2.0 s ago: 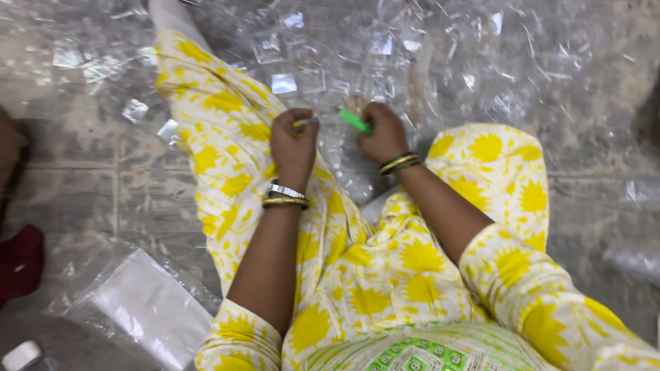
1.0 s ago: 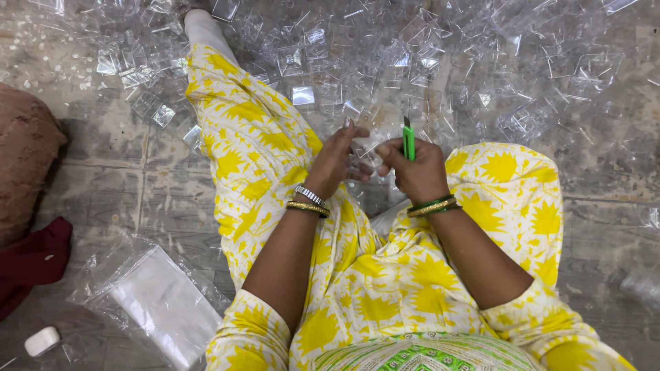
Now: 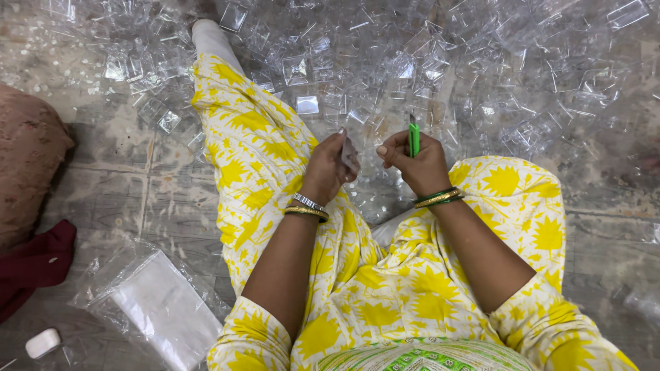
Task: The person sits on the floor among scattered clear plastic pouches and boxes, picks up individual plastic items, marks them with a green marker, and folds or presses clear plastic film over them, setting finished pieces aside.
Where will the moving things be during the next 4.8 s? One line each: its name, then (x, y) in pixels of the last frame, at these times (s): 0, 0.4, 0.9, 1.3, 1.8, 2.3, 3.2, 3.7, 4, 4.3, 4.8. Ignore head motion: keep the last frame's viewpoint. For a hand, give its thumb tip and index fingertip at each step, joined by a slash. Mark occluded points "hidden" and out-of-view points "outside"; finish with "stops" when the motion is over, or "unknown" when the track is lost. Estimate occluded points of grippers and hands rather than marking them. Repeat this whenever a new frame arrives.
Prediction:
green utility knife: (414, 138) (414, 133) (391, 131) (379, 144) (383, 147) (379, 155) (364, 161) (392, 174) (402, 138) (390, 143) (369, 153)
small clear plastic box: (350, 155) (348, 153) (332, 148) (337, 152) (335, 152) (335, 153) (320, 149) (324, 149) (346, 154) (334, 158) (318, 152)
left hand: (338, 132)/(345, 145) (341, 131)/(346, 143) (314, 133)/(331, 141) (324, 130)/(338, 143) (322, 128)/(333, 136) (322, 129)/(329, 135) (304, 126)/(311, 137) (311, 124)/(316, 141) (333, 139)/(341, 132) (325, 128)/(333, 140) (300, 125)/(311, 137)
right hand: (381, 150)/(388, 149) (382, 144)/(387, 148) (389, 139)/(380, 141) (385, 142)/(384, 144) (388, 141)/(386, 149) (376, 143)/(383, 161) (365, 146)/(366, 172) (389, 131)/(378, 158) (378, 134)/(383, 141) (366, 143)/(372, 151) (373, 140)/(364, 160)

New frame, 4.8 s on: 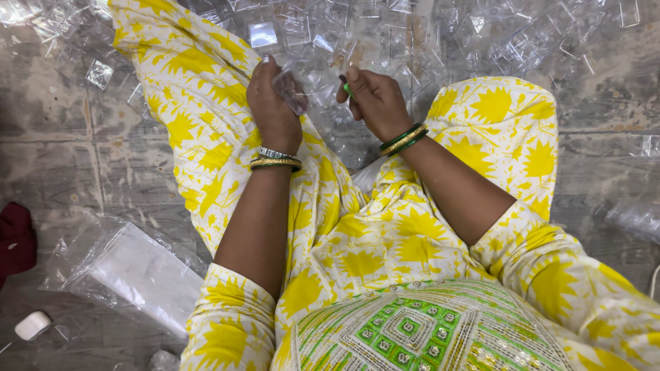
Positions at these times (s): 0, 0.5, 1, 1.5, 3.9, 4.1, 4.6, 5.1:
green utility knife: (348, 89) (344, 119) (370, 95) (375, 98) (383, 64) (387, 65) (382, 59) (390, 61)
small clear plastic box: (291, 93) (298, 91) (313, 94) (311, 93) hidden hidden hidden hidden
left hand: (267, 62)/(281, 76) (270, 58)/(282, 69) (290, 56)/(304, 61) (291, 57)/(304, 63) unknown
right hand: (351, 72)/(343, 97) (341, 95)/(337, 128) (342, 92)/(348, 100) (338, 92)/(359, 64) (376, 89)/(389, 64) (388, 89)/(394, 72) (364, 65)/(364, 66) (368, 55)/(363, 60)

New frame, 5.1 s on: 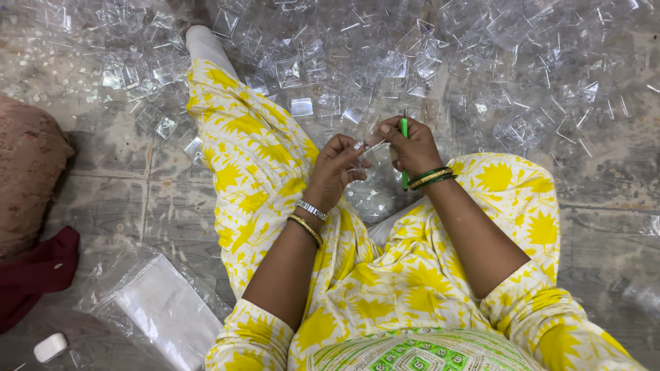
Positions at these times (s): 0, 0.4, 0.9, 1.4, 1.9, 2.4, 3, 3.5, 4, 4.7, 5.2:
green utility knife: (404, 134) (408, 133) (415, 128) (395, 149) (404, 144) (391, 146) (389, 145) (398, 142) (402, 136) stops
left hand: (358, 148)/(356, 147) (366, 156)/(363, 157) (369, 170)/(366, 163) (357, 163)/(358, 152) (355, 158)/(361, 146) (357, 150)/(362, 151) (352, 144)/(353, 154) (356, 157)/(360, 144) (352, 149)/(353, 142) (341, 141)/(350, 153) (357, 150)/(356, 161)
right hand: (385, 128)/(380, 131) (385, 133)/(383, 130) (390, 137)/(388, 133) (375, 169)/(373, 123) (382, 178)/(369, 130) (377, 168)/(371, 123) (366, 168)/(372, 119) (371, 172)/(369, 123) (374, 160)/(378, 112) (378, 163)/(380, 113) (382, 139)/(384, 135)

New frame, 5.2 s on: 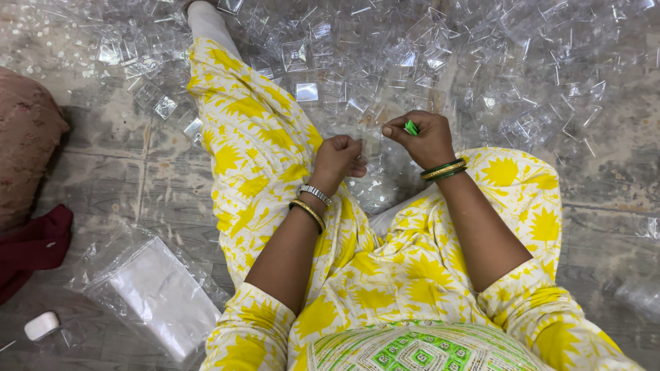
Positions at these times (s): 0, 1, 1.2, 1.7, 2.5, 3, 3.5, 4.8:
green utility knife: (410, 128) (395, 134) (401, 133) (407, 126) (406, 126) (407, 125) (406, 126) (402, 124)
small clear plastic box: (369, 139) (343, 144) (356, 147) (372, 141) (373, 136) stops
left hand: (359, 141)/(358, 152) (330, 122)/(340, 140) (345, 127)/(350, 151) (348, 121)/(350, 139) (356, 132)/(360, 129) (360, 143)/(360, 134) (349, 132)/(358, 143) (357, 148)/(348, 142)
right hand: (387, 130)/(388, 126) (372, 141)/(378, 144) (376, 137)/(381, 139) (382, 129)/(386, 132) (386, 129)/(388, 125) (387, 132)/(388, 127) (386, 132)/(387, 126) (387, 134)/(392, 129)

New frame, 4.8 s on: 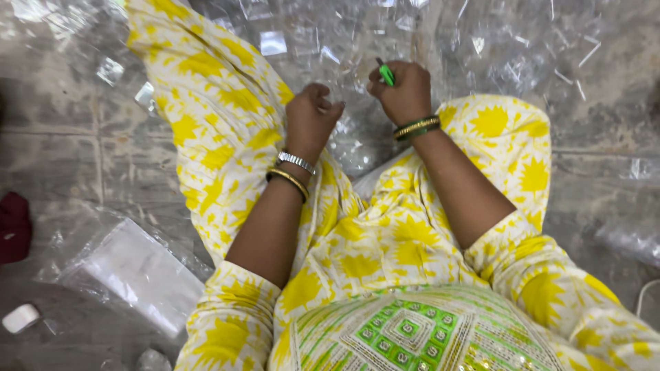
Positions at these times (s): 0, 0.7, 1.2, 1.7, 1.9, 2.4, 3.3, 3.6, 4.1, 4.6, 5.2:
green utility knife: (386, 74) (398, 66) (377, 83) (360, 84) (361, 86) (346, 89) (406, 62) (409, 56) (425, 37) (442, 30) (394, 80)
small clear plastic box: (354, 88) (353, 83) (331, 105) (323, 107) (327, 113) (309, 100) hidden hidden hidden hidden hidden
left hand: (338, 104)/(328, 98) (322, 85)/(326, 89) (320, 73)/(332, 95) (316, 81)/(328, 100) (322, 85)/(331, 107) (284, 78)/(299, 89) (300, 73)/(303, 78) (315, 81)/(311, 82) (328, 90)/(329, 95) (338, 83)/(335, 82) (291, 63)/(324, 89)
right hand: (370, 87)/(375, 80) (373, 81)/(374, 75) (357, 82)/(355, 88) (363, 75)/(360, 92) (362, 84)/(362, 95) (347, 84)/(349, 105) (396, 70)/(400, 66) (400, 61)/(403, 56) (421, 47)/(431, 34) (422, 34)/(422, 24) (384, 94)/(389, 70)

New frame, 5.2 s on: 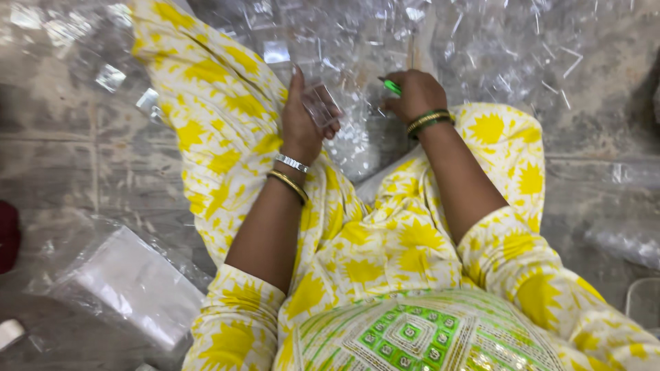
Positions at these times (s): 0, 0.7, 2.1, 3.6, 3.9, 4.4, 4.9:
green utility knife: (392, 88) (385, 69) (369, 90) hidden (355, 31) (352, 79) (386, 97)
small clear plastic box: hidden hidden hidden hidden hidden (338, 71) (348, 100)
left hand: (293, 71)/(325, 96) (305, 71)/(330, 110) (281, 81)/(308, 101) (295, 76)/(295, 82) (300, 76)/(297, 81) (309, 80)/(301, 83) (323, 80)/(348, 93)
right hand: (383, 101)/(387, 79) (388, 57)/(385, 71) (347, 87)/(349, 88) unknown

